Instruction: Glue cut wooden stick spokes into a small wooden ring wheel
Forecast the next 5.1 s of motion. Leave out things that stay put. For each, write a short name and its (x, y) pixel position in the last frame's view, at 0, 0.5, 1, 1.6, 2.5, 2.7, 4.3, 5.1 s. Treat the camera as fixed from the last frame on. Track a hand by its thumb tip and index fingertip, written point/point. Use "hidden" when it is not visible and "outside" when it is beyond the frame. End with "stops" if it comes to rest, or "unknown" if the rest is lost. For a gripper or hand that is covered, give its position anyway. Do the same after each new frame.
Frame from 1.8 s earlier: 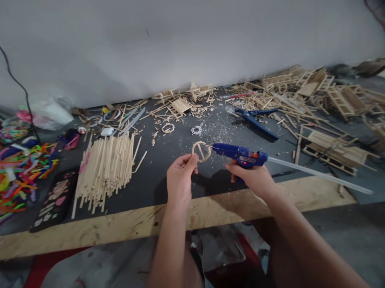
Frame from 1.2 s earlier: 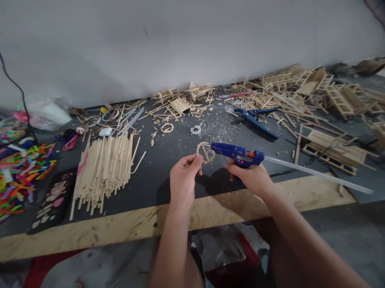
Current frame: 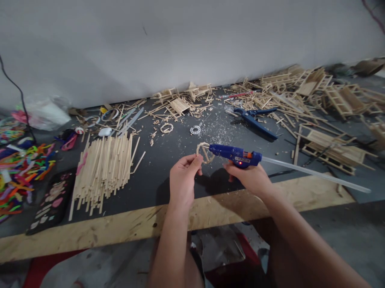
wooden ring wheel with crossbar: (205, 153) (201, 152) (154, 163) (163, 164) (162, 162) (168, 161) hidden (200, 155)
blue hot glue gun: (237, 156) (248, 150) (254, 150) stops
short wooden stick spoke: hidden hidden hidden hidden (164, 100) (181, 92) (192, 92) (217, 159)
plain wooden ring: (167, 128) (167, 128) (167, 128) (167, 128) (170, 117) (190, 111) (164, 140) (164, 140)
left hand: (201, 157)/(201, 157) (197, 156)/(196, 158) (152, 166)/(149, 167) (158, 164)/(159, 165) (157, 162)/(159, 164) (163, 162)/(163, 162) unknown
right hand: (226, 165)/(229, 169) (232, 160)/(237, 162) (262, 156)/(259, 158) (184, 138)/(182, 139) (165, 102)/(166, 103) (180, 92)/(181, 93) (188, 95)/(187, 95) (220, 158)/(219, 159)

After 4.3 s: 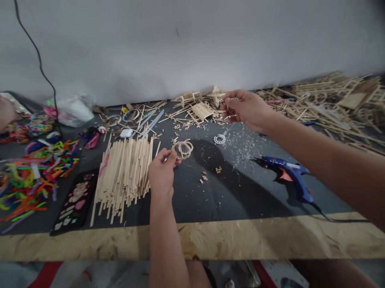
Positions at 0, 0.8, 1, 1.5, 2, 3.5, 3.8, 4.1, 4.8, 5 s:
wooden ring wheel with crossbar: hidden (241, 175) (252, 178) (266, 179) (269, 181) (265, 174) (281, 164) (281, 162) (252, 167) (258, 174)
short wooden stick spoke: (231, 99) (259, 181) (264, 181) (267, 177) (269, 179) (263, 183) (271, 172) (270, 172) (284, 169) (278, 178)
right hand: (225, 102)/(224, 101) (266, 181)/(261, 180) (272, 183)/(265, 183) (276, 180)/(271, 175) (277, 183)/(268, 177) (270, 183)/(263, 183) (282, 175)/(275, 174) (280, 176)/(273, 174) (294, 172)/(285, 169) (288, 179)/(281, 178)

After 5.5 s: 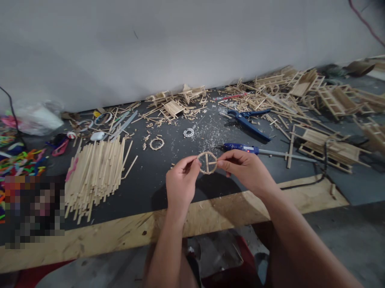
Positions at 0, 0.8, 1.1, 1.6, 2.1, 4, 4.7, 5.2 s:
wooden ring wheel with crossbar: (208, 162) (207, 163) (203, 163) (170, 161) stops
blue cutting pliers: (245, 121) (245, 121) (245, 121) (245, 121) (245, 121) (244, 121) (253, 100) (235, 133)
short wooden stick spoke: (213, 162) (214, 163) (216, 161) (216, 163) (204, 172) (178, 153) (182, 159) (210, 174)
left hand: (199, 161)/(200, 158) (200, 159)/(201, 159) (194, 159)/(196, 159) (163, 159)/(163, 159) (201, 174)/(204, 167) (173, 153)/(181, 157) (176, 161)/(185, 160) (204, 179)/(209, 176)
right hand: (219, 162)/(217, 163) (219, 162)/(218, 165) (221, 161)/(221, 164) (222, 162)/(222, 167) (209, 171)/(208, 175) (252, 128)/(249, 115) (257, 118)/(265, 116) (221, 163)/(224, 159)

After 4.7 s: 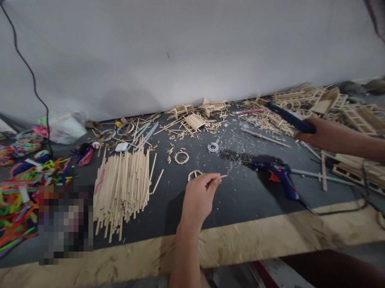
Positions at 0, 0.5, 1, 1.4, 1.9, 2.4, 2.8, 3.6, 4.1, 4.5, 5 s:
blue cutting pliers: (292, 119) (304, 161) (310, 162) (286, 151) (283, 163) (328, 169) (368, 179) (328, 181) (319, 183) (321, 183) (279, 203)
short wooden stick spoke: (223, 177) (261, 197) (264, 187) (253, 175) (256, 184) hidden hidden hidden hidden (277, 213) (249, 196)
left hand: (219, 179)/(224, 177) (259, 203)/(256, 198) (268, 192)/(262, 187) (256, 182)/(254, 175) (259, 192)/(256, 185) (282, 192)/(280, 188) (301, 198)/(297, 196) (268, 211)/(267, 213) (257, 211)/(256, 202) (282, 222)/(277, 215) (245, 209)/(240, 197)
right hand: (293, 136)/(302, 135) (278, 188)/(276, 182) (272, 185)/(271, 179) (258, 169)/(256, 165) (260, 177)/(253, 171) (287, 180)/(279, 174) (308, 188)/(298, 181) (284, 196)/(278, 190) (280, 200)/(274, 191) (280, 203)/(275, 194) (279, 231)/(270, 222)

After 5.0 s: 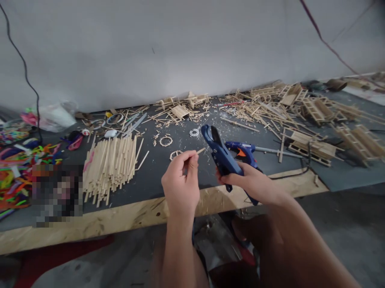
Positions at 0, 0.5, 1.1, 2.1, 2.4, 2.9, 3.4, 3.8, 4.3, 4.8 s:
blue cutting pliers: (222, 156) (211, 166) (209, 161) (203, 154) (205, 155) (205, 154) (201, 169) stops
short wooden stick spoke: (200, 151) (196, 153) (194, 148) hidden hidden hidden hidden (172, 151) (181, 146) (178, 149)
left hand: (196, 159)/(196, 154) (196, 159)/(196, 154) (193, 149)/(194, 149) (175, 157)/(178, 159) (174, 156)/(176, 157) (168, 154)/(169, 153) (169, 152)/(170, 151) (170, 152)/(172, 152) (167, 154)/(164, 150) (171, 152)/(166, 149)
right hand: (223, 177)/(220, 174) (221, 188)/(216, 187) (209, 168)/(215, 176) (205, 165)/(210, 147) (202, 166)/(207, 150) (202, 160)/(205, 149) (174, 158)/(172, 152) (174, 152)/(171, 152) (181, 146)/(181, 149) (180, 150)/(180, 151)

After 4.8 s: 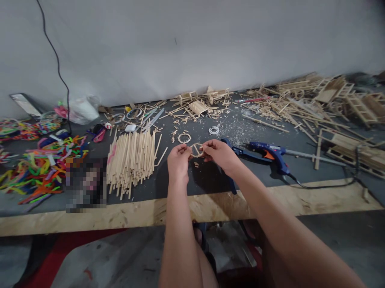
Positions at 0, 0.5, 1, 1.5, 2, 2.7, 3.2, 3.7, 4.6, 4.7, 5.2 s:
wooden ring wheel with crossbar: (197, 150) (197, 147) (197, 145) (197, 146) (207, 153) (209, 156) (213, 157) (214, 157) (223, 164) (225, 163) (245, 161)
blue hot glue gun: (271, 153) (271, 153) (271, 153) (271, 153) (271, 153) (271, 153) (271, 153) (271, 153) (281, 144) (291, 144) (293, 149)
short wooden stick spoke: (201, 146) (202, 144) (210, 140) (212, 138) (211, 153) (215, 156) (216, 157) (217, 158) (225, 164) (227, 163) (247, 161)
left hand: (193, 148)/(187, 146) (202, 146)/(200, 146) (200, 146)/(194, 140) (200, 149)/(194, 140) (210, 155)/(204, 148) (213, 155)/(208, 149) (215, 158)/(210, 150) (217, 158)/(209, 151) (226, 164)/(218, 156) (228, 163)/(220, 156) (246, 161)/(236, 153)
right hand: (203, 147)/(203, 149) (204, 144)/(204, 145) (215, 139)/(214, 140) (216, 139)/(215, 140) (216, 154)/(213, 152) (218, 159)/(221, 153) (221, 159)/(223, 152) (232, 158)/(234, 151) (286, 160)/(287, 153) (287, 159)/(287, 153) (281, 161)/(278, 157)

